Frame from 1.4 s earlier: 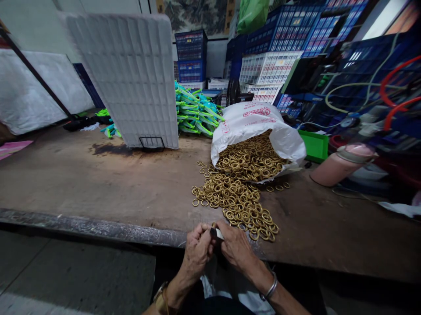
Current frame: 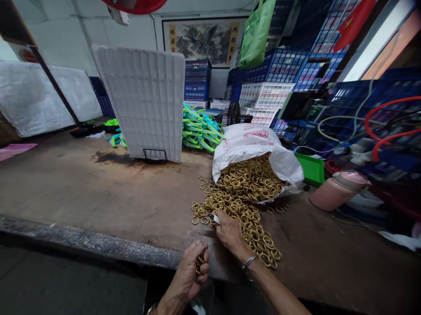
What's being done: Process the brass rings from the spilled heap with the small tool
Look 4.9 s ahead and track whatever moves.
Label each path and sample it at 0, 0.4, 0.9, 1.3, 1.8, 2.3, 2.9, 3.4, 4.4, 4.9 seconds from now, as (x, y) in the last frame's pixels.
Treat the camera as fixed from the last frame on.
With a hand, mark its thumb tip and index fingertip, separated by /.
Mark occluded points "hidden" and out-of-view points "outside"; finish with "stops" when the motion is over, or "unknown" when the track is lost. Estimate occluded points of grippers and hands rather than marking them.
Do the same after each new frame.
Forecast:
small white-handled cutting tool: (215, 218) (233, 233) (232, 243) (225, 244) (227, 244) (217, 256) (217, 256) (207, 227) (203, 227) (233, 263)
brass ring: hidden (219, 238) (216, 252) (215, 253) (214, 253) (211, 255) (211, 257) (207, 271) hidden hidden
left hand: (204, 243)/(204, 249) (210, 239)/(209, 232) (214, 245)/(211, 254) (215, 252)/(215, 258) (212, 251)/(213, 263) (213, 249)/(212, 258) (212, 250)/(211, 263) (209, 256)/(210, 269) unknown
right hand: (222, 223)/(216, 220) (221, 234)/(224, 241) (221, 248)/(222, 255) (215, 245)/(221, 256) (218, 243)/(219, 253) (222, 262)/(214, 259) (220, 262)/(214, 257) (216, 234)/(210, 228) (212, 231)/(207, 225) (228, 263)/(228, 266)

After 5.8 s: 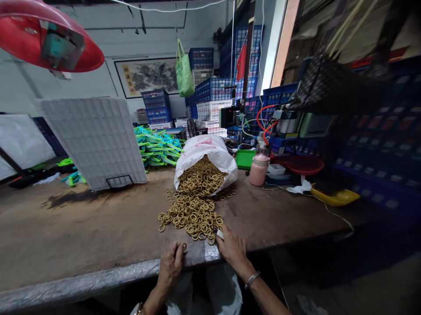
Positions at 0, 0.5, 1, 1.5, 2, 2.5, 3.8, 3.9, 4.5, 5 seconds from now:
small white-handled cutting tool: (219, 234) (217, 230) (200, 254) (195, 248) (194, 256) (193, 258) (198, 243) stops
brass ring: (184, 247) (181, 247) (188, 258) (185, 255) (187, 251) (184, 248) (177, 268) (177, 267) hidden hidden
left hand: (184, 246)/(182, 255) (183, 246)/(182, 257) (187, 257)/(187, 271) (183, 252)/(187, 262) (184, 248)/(185, 258) (185, 248)/(185, 259) (181, 250)/(182, 258) (182, 248)/(183, 254) (186, 247)/(187, 256) (182, 248)/(187, 259)
right hand: (220, 234)/(221, 230) (215, 231)/(214, 225) (190, 250)/(191, 259) (186, 247)/(190, 259) (194, 256)/(190, 259) (200, 259)/(192, 259) (201, 244)/(200, 241) (201, 243)/(200, 241) (189, 245)/(193, 249) (192, 245)/(192, 252)

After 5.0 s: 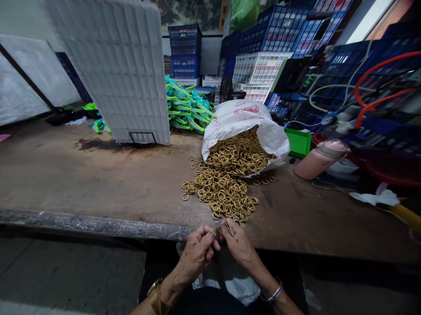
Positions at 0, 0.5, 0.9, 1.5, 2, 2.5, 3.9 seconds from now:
small white-handled cutting tool: (229, 228) (217, 237) (217, 238) (240, 227) (229, 235) (225, 225) (216, 237)
brass ring: (216, 231) (214, 231) (213, 233) (204, 253) hidden hidden hidden
brass ring: hidden hidden hidden hidden (221, 232) (211, 232) (210, 233)
right hand: (221, 226)/(220, 233) (225, 241)/(216, 238) (224, 238)/(218, 236) (239, 226)/(242, 225) (226, 234)/(223, 238) (214, 226)/(217, 244) (220, 239)/(213, 239)

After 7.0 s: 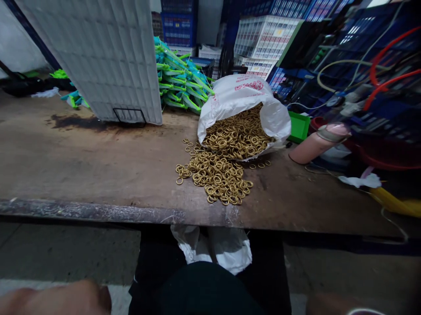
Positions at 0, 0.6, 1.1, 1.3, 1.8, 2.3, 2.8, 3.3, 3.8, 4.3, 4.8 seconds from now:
small white-handled cutting tool: hidden (250, 203) (241, 199) (240, 200) (223, 208) (219, 199) (218, 203) (209, 213) (203, 212) (179, 183) (177, 180)
brass ring: hidden (161, 230) (199, 240) (203, 237) hidden hidden hidden hidden hidden hidden hidden
brass ring: hidden hidden hidden hidden (215, 206) (207, 203) (206, 207) (205, 210) (199, 209) (170, 226) (160, 228)

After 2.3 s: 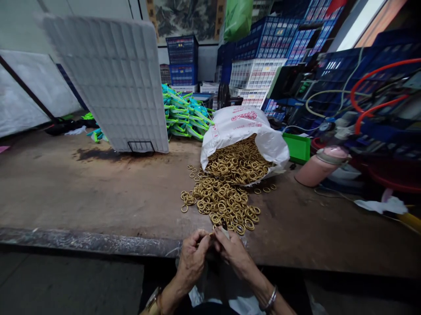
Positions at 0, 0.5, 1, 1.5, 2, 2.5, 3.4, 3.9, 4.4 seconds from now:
small white-handled cutting tool: (224, 229) (222, 235) (215, 245) (209, 244) (184, 211) (182, 207) (206, 235) (208, 233) (201, 244)
brass ring: (212, 234) (210, 239) (210, 243) (203, 241) (174, 261) (165, 262) hidden hidden hidden
left hand: (211, 235)/(214, 245) (209, 239)/(211, 250) (210, 238)/(207, 248) (202, 242)/(201, 254) (175, 245)/(181, 256) (169, 242)/(172, 247) (192, 239)/(192, 247) (194, 240)/(197, 247) (191, 241)/(193, 251)
right hand: (214, 228)/(217, 244) (211, 233)/(213, 242) (220, 251)/(210, 249) (212, 248)/(207, 247) (190, 215)/(189, 211) (186, 209)/(186, 206) (196, 233)/(199, 241) (198, 234)/(201, 243) (205, 248)/(196, 248)

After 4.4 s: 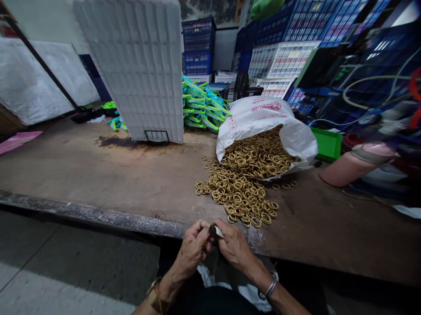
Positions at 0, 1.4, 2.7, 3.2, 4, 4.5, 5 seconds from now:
small white-handled cutting tool: (217, 231) (209, 212) (225, 213) (221, 216) (213, 223) (212, 223) (212, 207)
brass ring: (212, 229) (202, 230) hidden hidden hidden hidden hidden
brass ring: hidden hidden (210, 214) (211, 220) (208, 222) (207, 223) (204, 222)
left hand: (210, 227)/(210, 236) (200, 228)/(203, 244) (209, 213)/(209, 218) (211, 219)/(212, 229) (209, 220)/(208, 229) (208, 224)/(207, 234) (201, 222)/(202, 230)
right hand: (221, 235)/(212, 234) (217, 219)/(209, 214) (212, 213)/(214, 220) (211, 215)/(214, 223) (219, 227)/(211, 226) (218, 225)/(214, 224) (216, 211)/(211, 210)

